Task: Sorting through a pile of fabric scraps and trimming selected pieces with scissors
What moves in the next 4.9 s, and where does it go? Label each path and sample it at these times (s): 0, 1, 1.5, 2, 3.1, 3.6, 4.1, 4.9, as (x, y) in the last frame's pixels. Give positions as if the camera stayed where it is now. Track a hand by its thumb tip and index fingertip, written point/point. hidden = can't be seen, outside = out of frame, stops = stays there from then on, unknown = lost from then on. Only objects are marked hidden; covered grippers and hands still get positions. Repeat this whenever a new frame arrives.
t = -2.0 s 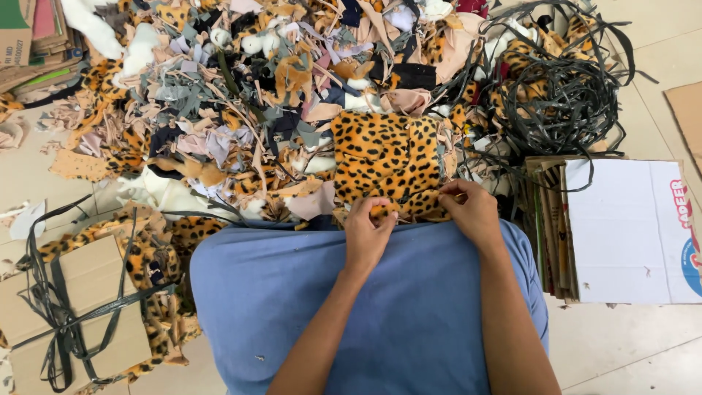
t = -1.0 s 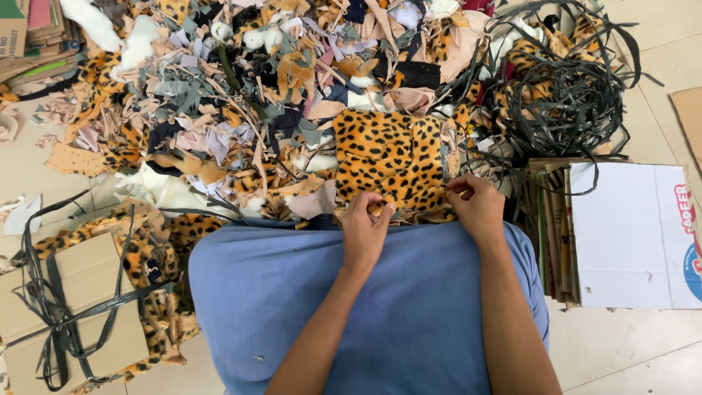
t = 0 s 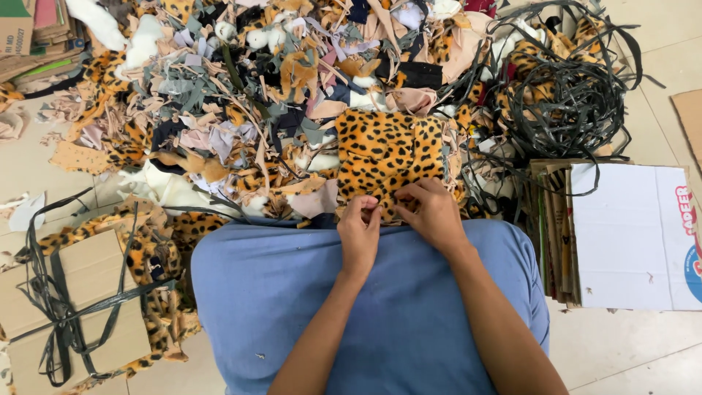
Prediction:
leopard-print fabric strip: (392, 206) (410, 197) (435, 184) (463, 143) (457, 160) (457, 164) hidden hidden
left hand: (376, 206)/(373, 203) (415, 202)/(394, 169) (415, 174)/(419, 165) (451, 173)/(455, 162) (456, 190)/(449, 176) (456, 194)/(448, 177) (402, 169)/(401, 147) (361, 156)/(357, 126)
right hand: (398, 206)/(399, 196) (408, 202)/(404, 190) (435, 207)/(442, 197) (468, 135)/(479, 117) (462, 139)/(462, 130) (458, 145)/(458, 135) (423, 155)/(426, 128) (411, 147)/(423, 119)

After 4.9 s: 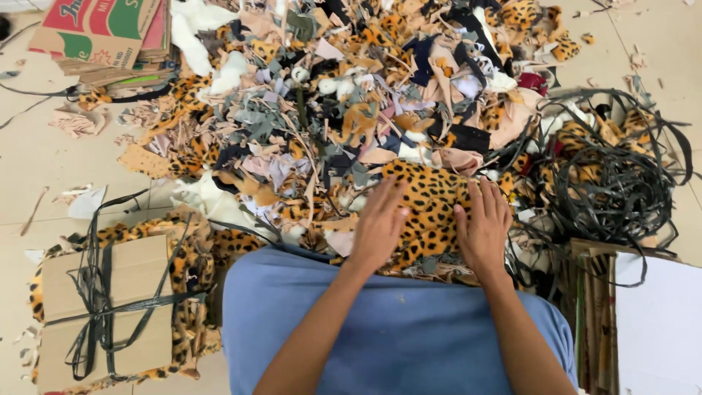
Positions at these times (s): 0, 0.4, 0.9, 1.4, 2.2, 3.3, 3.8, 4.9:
small leopard-print scrap: hidden hidden (335, 207) (353, 223) (390, 232) hidden hidden hidden
left hand: (408, 208)/(409, 179) (313, 196)/(313, 178) (305, 196)/(309, 181) (337, 209)/(336, 194) (372, 237)/(379, 230) (294, 203)/(290, 185) (307, 201)/(295, 179) (344, 154)/(334, 121)
right hand: (456, 206)/(471, 182) (358, 204)/(351, 195) (343, 220)/(344, 206) (350, 234)/(350, 218) (398, 249)/(399, 224) (334, 201)/(333, 169) (346, 196)/(338, 179) (369, 69)/(379, 37)

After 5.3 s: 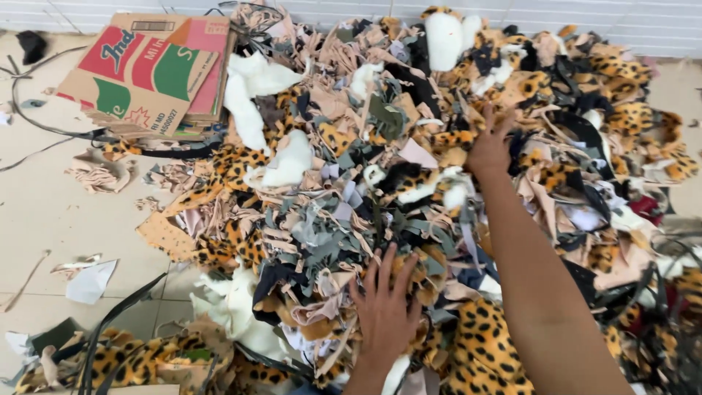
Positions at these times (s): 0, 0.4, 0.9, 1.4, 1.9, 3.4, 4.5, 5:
clump of leopard-print and mixed scraps: (483, 134) (489, 130) (481, 147) (414, 230) (402, 211) stops
wide leopard-print fabric piece: hidden hidden hidden hidden hidden (646, 354) outside outside
left hand: (417, 291)/(414, 253) (418, 293)/(414, 255) (412, 292)/(413, 260) (403, 317)/(371, 285) (428, 280)/(428, 226) (579, 377)/(616, 359) outside outside
right hand: (482, 157)/(491, 102) (484, 141)/(500, 125) (477, 170)/(484, 149) (382, 320)/(417, 202) (517, 248)/(522, 221) outside/(679, 334) outside outside

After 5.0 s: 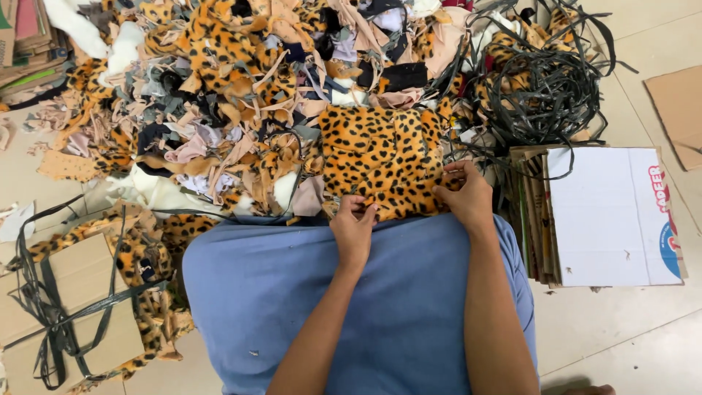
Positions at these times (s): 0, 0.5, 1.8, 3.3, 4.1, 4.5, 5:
wide leopard-print fabric piece: (404, 199) (403, 199) (386, 200) hidden hidden hidden hidden
narrow leopard-print fabric strip: hidden hidden hidden hidden (207, 108) (207, 117) (227, 110)
left hand: (374, 206)/(364, 202) (372, 207)/(365, 208) (362, 227)/(356, 227) (268, 122)/(268, 121) (246, 119)/(251, 122) (232, 145)/(231, 134) (240, 130)/(233, 123)
right hand: (436, 190)/(447, 170) (436, 185)/(447, 173) (376, 215)/(379, 209) (234, 60)/(239, 50) (226, 65)/(226, 51) (231, 131)/(229, 121) (242, 143)/(245, 136)

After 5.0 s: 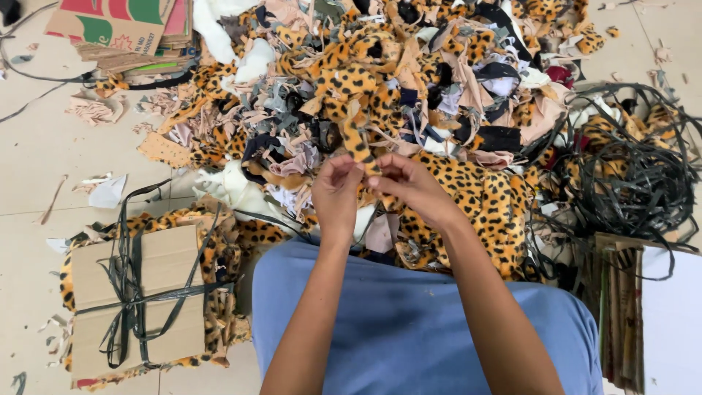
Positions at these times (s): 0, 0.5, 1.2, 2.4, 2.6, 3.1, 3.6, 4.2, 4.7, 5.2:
narrow leopard-print fabric strip: (360, 148) (428, 214) (427, 288) (435, 261) stops
left hand: (362, 167)/(355, 159) (442, 227)/(432, 221) (448, 287)/(429, 284) (417, 255)/(408, 243) (415, 254)/(404, 241) (415, 257)/(403, 242) (415, 251)/(405, 245) (428, 254)/(431, 240) (429, 244)/(427, 244) (435, 245)/(431, 246)
right hand: (367, 182)/(370, 175) (441, 238)/(445, 225) (442, 307)/(444, 298) (459, 270)/(468, 264) (460, 268)/(467, 263) (468, 271)/(478, 269) (465, 269)/(468, 265) (443, 264)/(441, 256) (448, 248)/(447, 243) (448, 247)/(445, 242)

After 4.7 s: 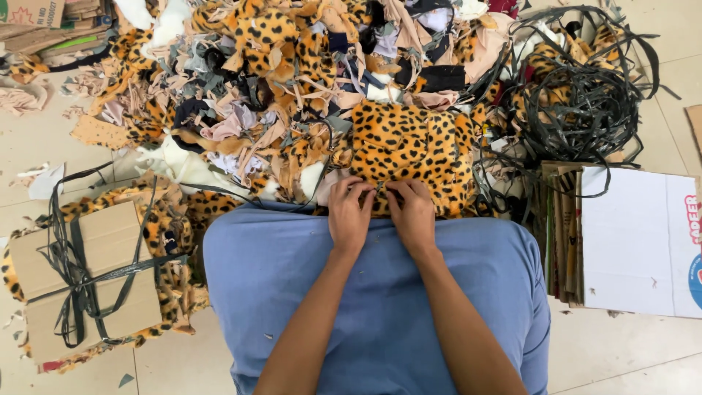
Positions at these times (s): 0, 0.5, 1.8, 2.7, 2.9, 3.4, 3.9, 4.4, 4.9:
left hand: (373, 190)/(371, 189) (378, 189)/(374, 191) (356, 203)/(349, 195) (357, 203)/(355, 195) (356, 202)/(354, 200) (356, 200)/(351, 198) (356, 195)/(357, 199) (356, 191)/(358, 193) (361, 204)/(353, 198)
right hand: (391, 191)/(389, 186) (390, 190)/(387, 185) (404, 211)/(409, 203) (407, 211)/(407, 207) (408, 211)/(407, 208) (407, 212)/(407, 210) (410, 210)/(409, 208) (408, 210)/(409, 207) (404, 215)/(398, 211)

